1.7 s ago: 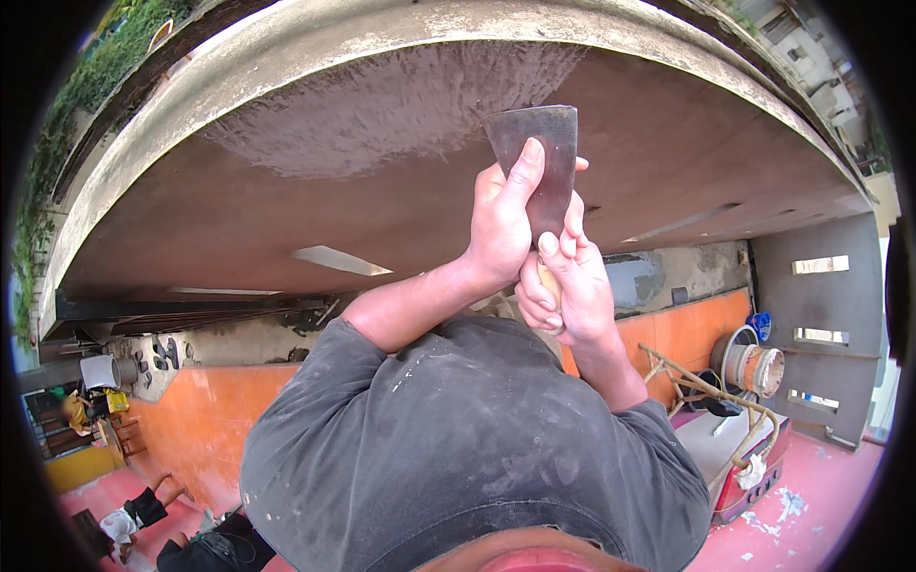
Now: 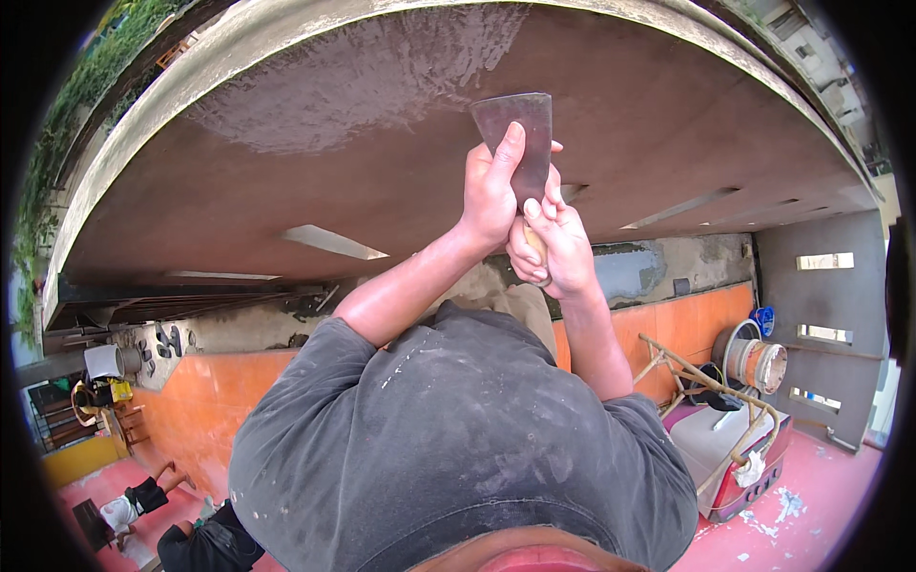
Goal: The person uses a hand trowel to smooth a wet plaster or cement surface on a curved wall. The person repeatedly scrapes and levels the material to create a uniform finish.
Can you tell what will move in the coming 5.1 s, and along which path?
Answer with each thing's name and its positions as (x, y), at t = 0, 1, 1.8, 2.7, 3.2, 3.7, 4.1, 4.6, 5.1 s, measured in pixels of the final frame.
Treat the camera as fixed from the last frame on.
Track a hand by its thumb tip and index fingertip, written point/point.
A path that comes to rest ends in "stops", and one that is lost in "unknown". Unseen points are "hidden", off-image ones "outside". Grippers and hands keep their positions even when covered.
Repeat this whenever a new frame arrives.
metal scraper with wooden handle: (525, 174) (518, 158) (489, 142) (443, 152) (477, 162) (486, 165) (479, 175) (476, 157) (480, 154)
left hand: (506, 120)/(550, 146) (488, 101)/(537, 144) (464, 92)/(516, 131) (406, 105)/(465, 131) (448, 114)/(505, 141) (453, 118)/(510, 145) (418, 158)/(457, 150) (439, 157)/(462, 136) (459, 129)/(465, 110)
right hand: (532, 198)/(533, 220) (535, 191)/(518, 219) (511, 186)/(496, 216) (467, 177)/(460, 217) (500, 187)/(493, 207) (505, 195)/(505, 223) (509, 220)/(474, 177) (504, 188)/(468, 143) (506, 193)/(466, 144)

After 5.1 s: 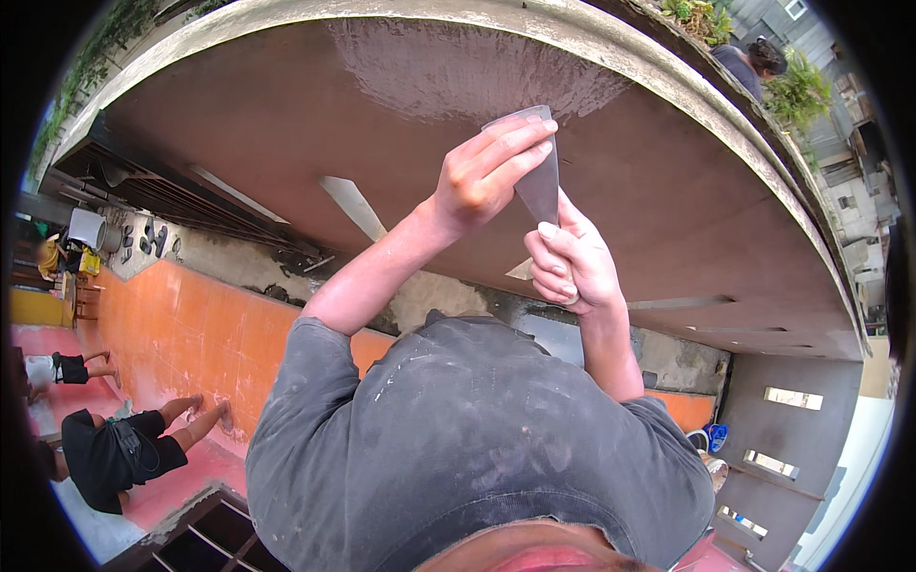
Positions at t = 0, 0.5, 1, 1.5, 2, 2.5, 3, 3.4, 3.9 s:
metal scraper with wooden handle: (538, 186) (541, 194) (523, 180) (511, 165) (513, 166) (530, 177) (526, 164) (531, 168) (530, 161)
left hand: (528, 159)/(543, 145) (519, 159)/(539, 149) (504, 146)/(525, 138) (500, 137)/(520, 129) (502, 132)/(523, 121) (513, 138)/(533, 132) (511, 124)/(536, 117) (517, 126)/(539, 119) (517, 115)/(539, 110)
right hand: (548, 224)/(528, 174) (546, 222)/(525, 176) (535, 212)/(509, 168) (525, 206)/(500, 159) (526, 206)/(499, 155) (536, 211)/(507, 162) (536, 202)/(506, 151) (538, 199)/(507, 148) (535, 197)/(508, 143)

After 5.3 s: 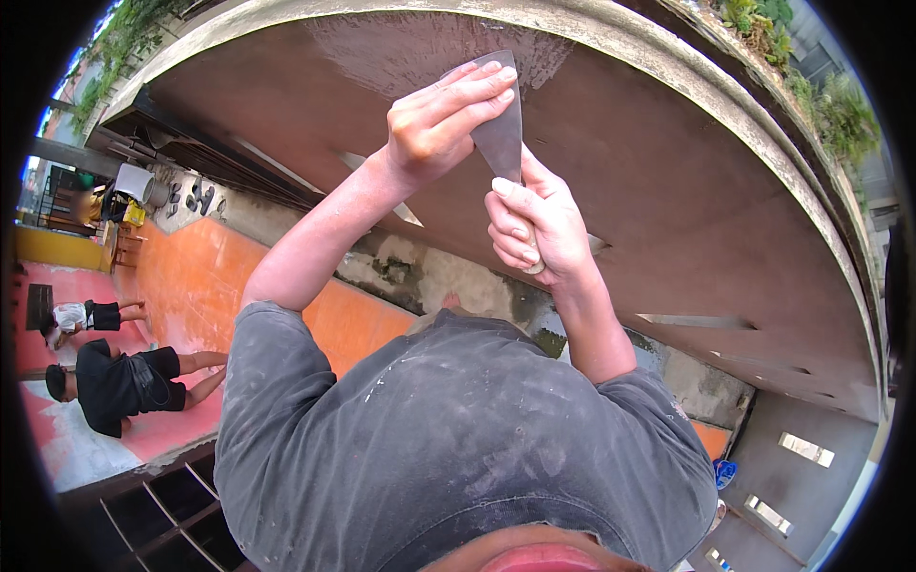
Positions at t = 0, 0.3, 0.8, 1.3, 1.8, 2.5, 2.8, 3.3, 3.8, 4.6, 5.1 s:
metal scraper with wooden handle: (499, 143) (496, 133) (503, 144) (507, 133) (509, 139) (530, 149) (529, 103) (500, 202) (436, 222) (524, 135) (507, 121)
left hand: (483, 90)/(503, 82) (475, 85)/(499, 78) (481, 96)/(506, 87) (493, 97)/(517, 88) (496, 101)/(518, 91) (508, 98)/(541, 97) (500, 66)/(538, 56) (459, 179)/(462, 153) (402, 153)/(412, 148) (517, 95)/(549, 130) (492, 62)/(530, 100)
right hand: (494, 171)/(481, 120) (492, 166)/(476, 116) (500, 176)/(485, 125) (508, 178)/(493, 124) (512, 183)/(494, 131) (526, 182)/(508, 134) (532, 152)/(513, 101) (495, 251)/(497, 198) (434, 268)/(438, 224) (543, 169)/(521, 153) (519, 136)/(496, 155)

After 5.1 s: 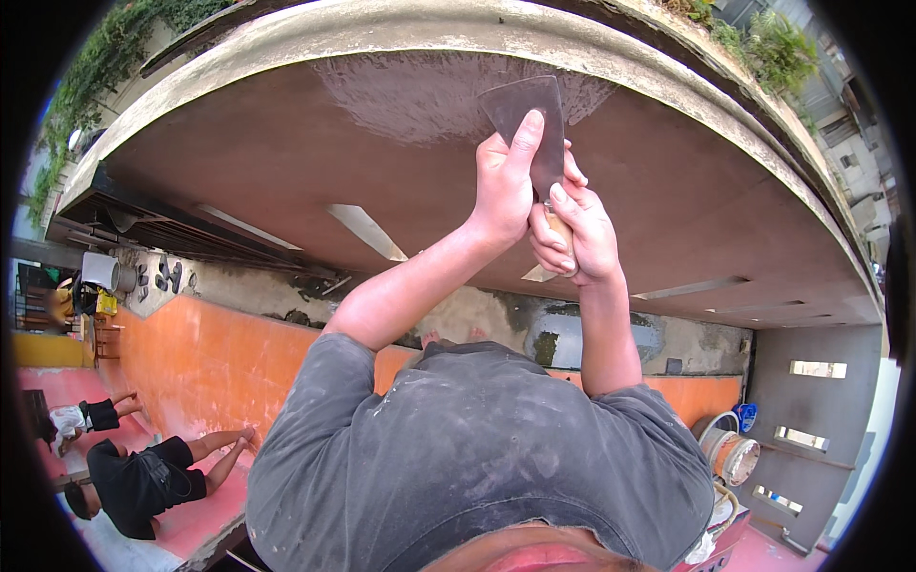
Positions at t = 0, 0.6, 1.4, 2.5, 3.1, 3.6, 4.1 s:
metal scraper with wooden handle: (540, 157) (559, 162) (545, 155) (554, 172) (484, 135) (398, 135) (351, 202)
left hand: (520, 100)/(554, 133) (561, 120)/(577, 154) (545, 118)/(564, 150) (564, 122)/(575, 152) (467, 100)/(494, 127) (372, 92)/(402, 115) (320, 181)/(346, 182)
right hand: (553, 170)/(534, 192) (574, 190)/(555, 200) (561, 184)/(546, 205) (574, 186)/(553, 199) (507, 163)/(498, 184) (414, 150)/(406, 173) (365, 217)/(354, 205)

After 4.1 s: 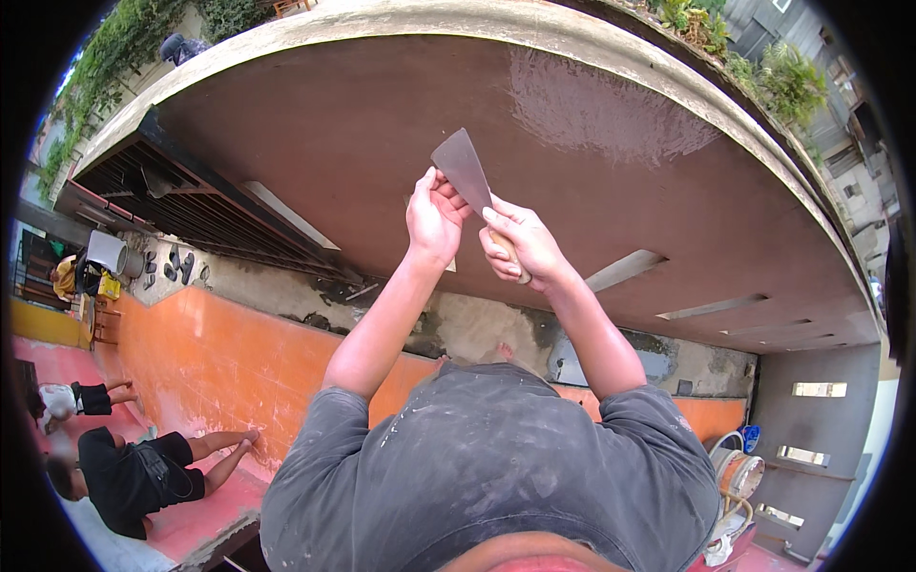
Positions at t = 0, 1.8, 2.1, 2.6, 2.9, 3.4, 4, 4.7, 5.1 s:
metal scraper with wooden handle: (474, 190) (582, 256) (550, 256) (557, 260) (601, 226) (615, 206) (628, 199) (639, 188) (632, 195)
left hand: (431, 166)/(459, 172) (531, 230)/(539, 230) (491, 241)/(497, 241) (496, 256)/(497, 251) (614, 238)/(604, 215) (632, 287)/(607, 242) (629, 269)/(629, 240) (650, 263)/(648, 221) (645, 259)/(646, 222)
right hand: (491, 206)/(471, 194) (599, 286)/(571, 265) (575, 280)/(542, 264) (586, 278)/(555, 272) (619, 246)/(591, 247) (630, 231)/(613, 222) (618, 229)/(653, 184) (644, 205)/(644, 168) (637, 211)/(638, 173)

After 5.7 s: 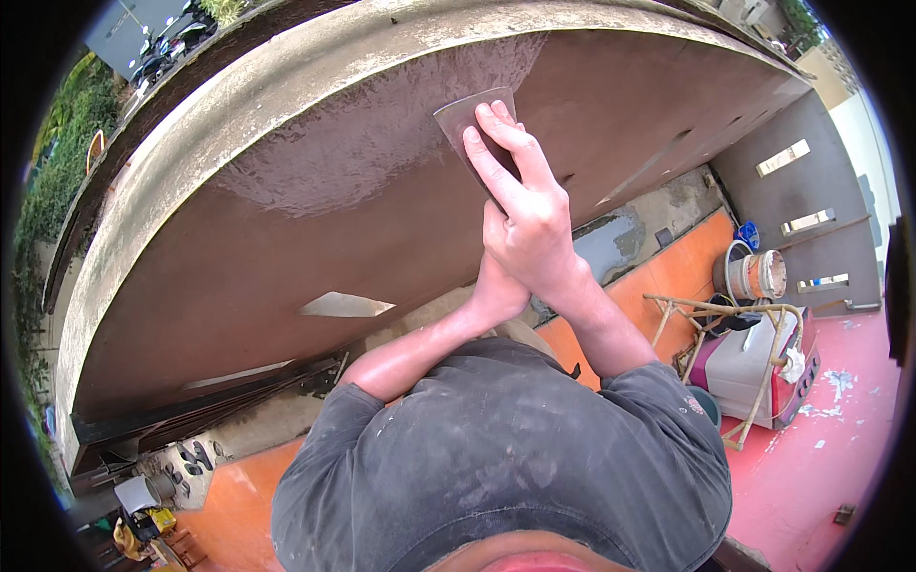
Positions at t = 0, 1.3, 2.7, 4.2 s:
metal scraper with wooden handle: (487, 157) (524, 115) (480, 224) (536, 149)
left hand: (546, 247)/(544, 209) (557, 228)/(563, 204) (501, 304)/(498, 287) (514, 189)/(491, 177)
right hand: (504, 181)/(466, 133) (531, 150)/(506, 77) (473, 258)/(449, 253) (577, 186)/(532, 170)

